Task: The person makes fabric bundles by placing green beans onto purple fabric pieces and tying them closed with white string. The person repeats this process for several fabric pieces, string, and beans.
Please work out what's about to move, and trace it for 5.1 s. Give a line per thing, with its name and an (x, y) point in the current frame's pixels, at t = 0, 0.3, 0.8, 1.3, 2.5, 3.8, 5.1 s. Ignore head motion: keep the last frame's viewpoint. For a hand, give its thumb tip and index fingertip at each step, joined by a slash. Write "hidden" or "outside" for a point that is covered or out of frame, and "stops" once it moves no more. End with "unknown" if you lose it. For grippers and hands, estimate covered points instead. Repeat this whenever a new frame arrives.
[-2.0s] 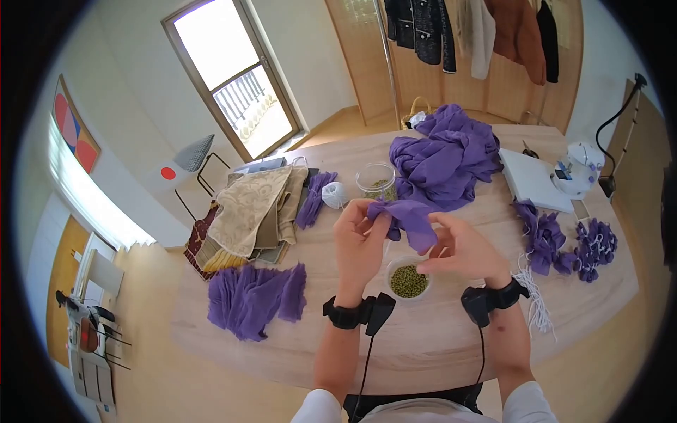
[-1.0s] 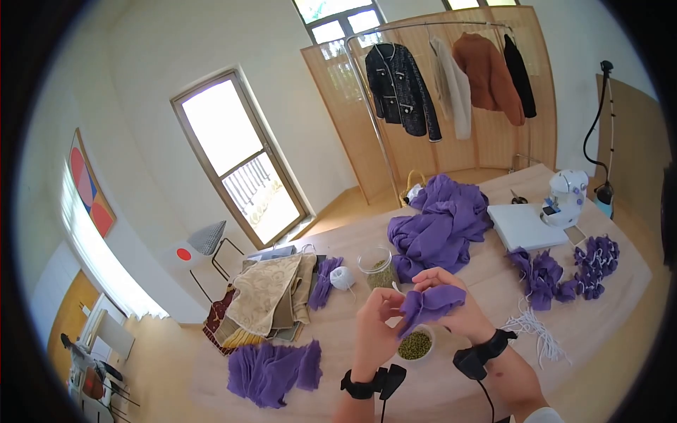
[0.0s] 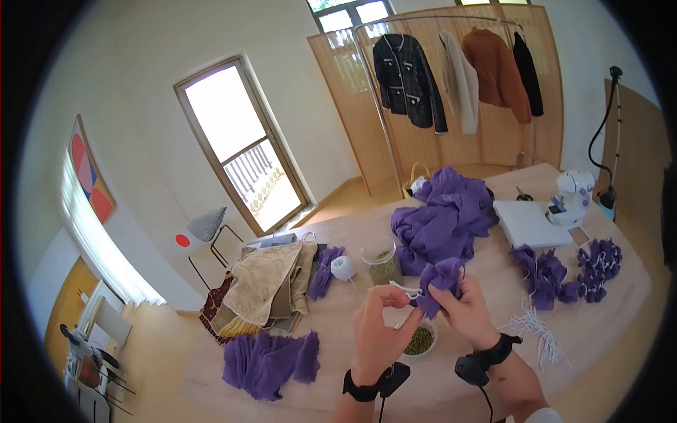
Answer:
purple fabric piece: (439, 281) (444, 281) (447, 285) (442, 289) (449, 295) (454, 296) (446, 296)
short white string: (407, 292) (418, 302) (423, 309) (425, 320) stops
left hand: (418, 307)/(398, 296) (421, 309)/(408, 294) (421, 316)/(414, 307) (416, 318)/(418, 311) (413, 318)/(414, 311) (411, 320)/(415, 310) (403, 320)/(404, 318)
right hand: (430, 287)/(424, 281) (433, 290)/(426, 277) (426, 299)/(424, 290) (423, 302)/(423, 298) (426, 305)/(425, 301) (429, 309)/(428, 300) (423, 310)/(423, 301)

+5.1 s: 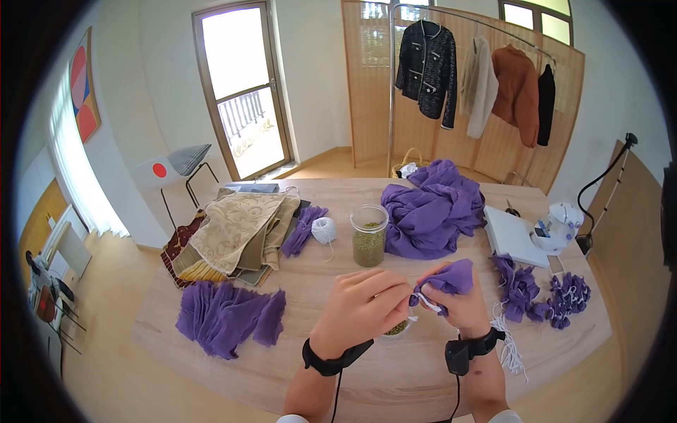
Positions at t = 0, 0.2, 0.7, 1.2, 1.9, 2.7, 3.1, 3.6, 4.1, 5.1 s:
purple fabric piece: (449, 279) (448, 280) (466, 274) (579, 285) (498, 286) (397, 291) (393, 294) (392, 293) (396, 285) (390, 289)
short white string: (421, 298) (417, 295) (386, 268) (465, 292) hidden hidden hidden hidden hidden hidden
left hand: (401, 295)/(406, 293) (396, 292)/(400, 286) (366, 268)/(370, 267) (456, 294)/(459, 295) (447, 282)/(445, 275) (374, 292)/(379, 280) (371, 289)/(372, 285) (372, 285)/(371, 282) (372, 281)/(366, 278) (368, 283)/(361, 278)
right hand: (419, 289)/(420, 280) (422, 290)/(422, 280) (441, 279)/(442, 271) (551, 276)/(555, 270) (477, 292)/(479, 286) (407, 290)/(406, 288) (408, 288)/(405, 285) (413, 284)/(407, 280) (422, 276)/(413, 268) (408, 292)/(409, 283)

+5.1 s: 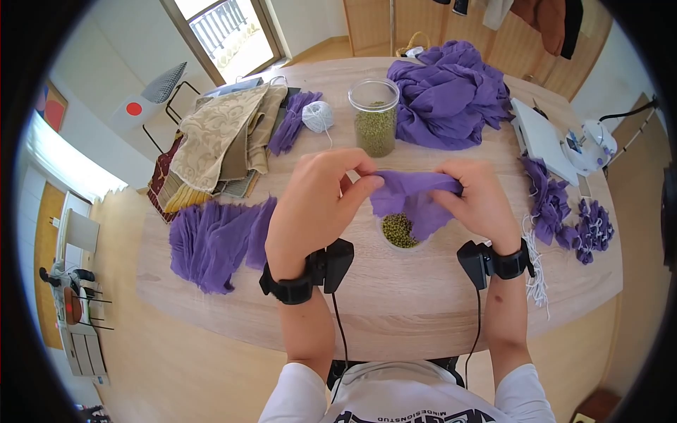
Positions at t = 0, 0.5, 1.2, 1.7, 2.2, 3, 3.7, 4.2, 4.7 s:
purple fabric piece: (415, 196) (431, 172) (451, 175) (242, 207) (239, 217) (234, 235) stops
purple fabric piece: hidden hidden hidden hidden hidden (543, 180) (533, 173) (513, 144) (498, 146)
short white string: hidden hidden hidden hidden hidden hidden (533, 185) (492, 159) (465, 160)
left hand: (378, 183)/(367, 177) (387, 165)/(373, 140) (424, 199)/(411, 160) (235, 218)/(224, 214) (285, 165)/(292, 171) (370, 109)/(376, 127) (414, 131)/(406, 139) (463, 168)/(454, 142) (471, 168)/(457, 146)
right hand: (434, 195)/(435, 183) (445, 178)/(446, 167) (472, 151)/(460, 140) (500, 140)/(488, 139) (546, 139)/(536, 133) (544, 194)/(551, 193) (552, 167)/(555, 170) (529, 132)/(539, 154) (527, 134)/(527, 132)

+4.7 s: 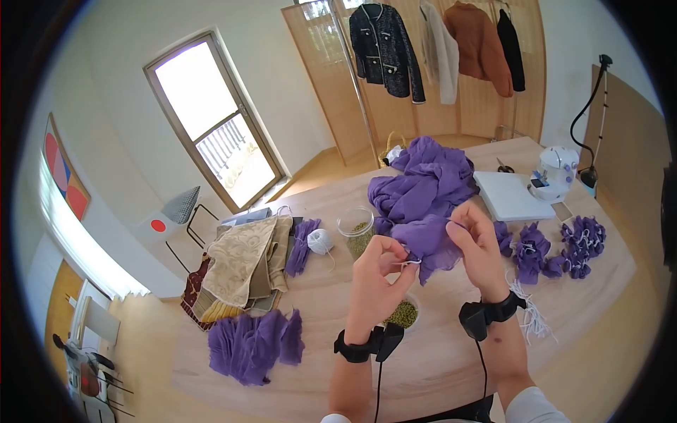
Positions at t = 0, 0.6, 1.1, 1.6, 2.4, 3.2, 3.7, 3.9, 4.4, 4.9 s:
purple fabric piece: (428, 243) (433, 260) (436, 257) (434, 262) (435, 263) (440, 260) (438, 267) (437, 269) (440, 273) (442, 278)
short white string: (407, 261) (414, 257) (421, 264) (422, 266) (414, 264) (413, 270) (424, 280) (424, 281) (427, 289) (433, 294)
left hand: (415, 263)/(401, 253) (409, 266)/(408, 250) (417, 268)/(417, 252) (413, 271)/(414, 255) (403, 262)/(400, 250) (416, 274)/(415, 263) (408, 279)/(411, 271) (409, 282)/(412, 274) (410, 284)/(416, 280) (411, 292)/(418, 287)
right hand: (446, 226)/(448, 224) (430, 262)/(425, 250) (434, 262)/(428, 250) (434, 266)/(427, 256) (435, 265)/(429, 257) (427, 267)/(432, 258) (428, 275)/(429, 266) (426, 275)/(425, 268) (428, 280)/(427, 272) (430, 287)/(429, 280)

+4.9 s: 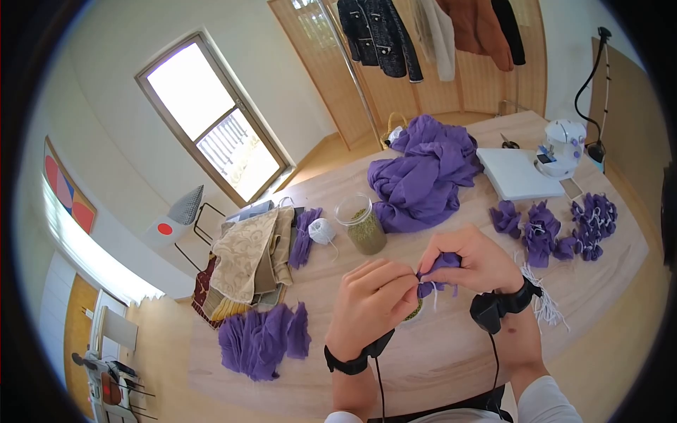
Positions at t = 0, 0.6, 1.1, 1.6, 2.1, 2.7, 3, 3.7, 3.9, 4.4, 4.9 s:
short white string: (431, 288) (431, 288) (427, 281) (434, 284) (429, 283) (428, 277) (425, 277) (424, 278) (425, 275) (415, 272) (392, 252)
left hand: (408, 286)/(414, 281) (409, 285)/(415, 282) (407, 276)/(408, 273) (409, 282)/(413, 277) (405, 278)/(410, 274) (406, 271)/(408, 264) (402, 268)/(405, 264) (399, 269)/(403, 265) (403, 269)/(404, 260) (395, 269)/(396, 260) (365, 246)/(370, 239)
right hand: (427, 280)/(426, 273) (427, 279)/(425, 270) (426, 271)/(429, 262) (430, 277)/(431, 268) (425, 275)/(427, 264) (427, 267)/(430, 258) (423, 269)/(428, 259) (422, 266)/(428, 258) (424, 267)/(430, 258) (425, 271)/(430, 262) (432, 266)/(438, 257)

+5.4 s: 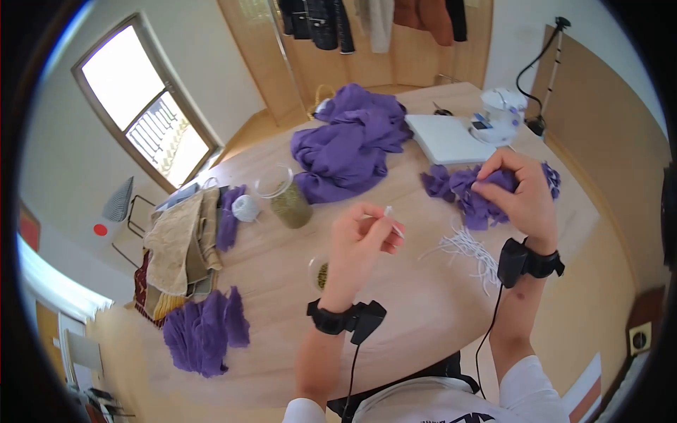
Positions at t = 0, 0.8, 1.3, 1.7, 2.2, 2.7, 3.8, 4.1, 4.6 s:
purple fabric piece: (490, 192) (388, 226) (316, 246) (321, 246) (326, 250) (326, 253) (326, 242) (325, 245) (313, 236)
left hand: (388, 219)/(388, 217) (376, 244)/(375, 212) (298, 234)/(309, 223) (323, 253)/(325, 240) (310, 252)/(317, 255) (308, 253)/(314, 254) (301, 256)/(302, 251) (297, 258)/(300, 252) (288, 237)/(292, 226)
right hand: (479, 186)/(487, 180) (374, 223)/(384, 218) (310, 228)/(320, 231) (307, 240)/(317, 241) (327, 245)/(328, 245) (339, 240)/(339, 247) (337, 236)/(329, 227) (334, 240)/(325, 230) (321, 229)/(320, 224)

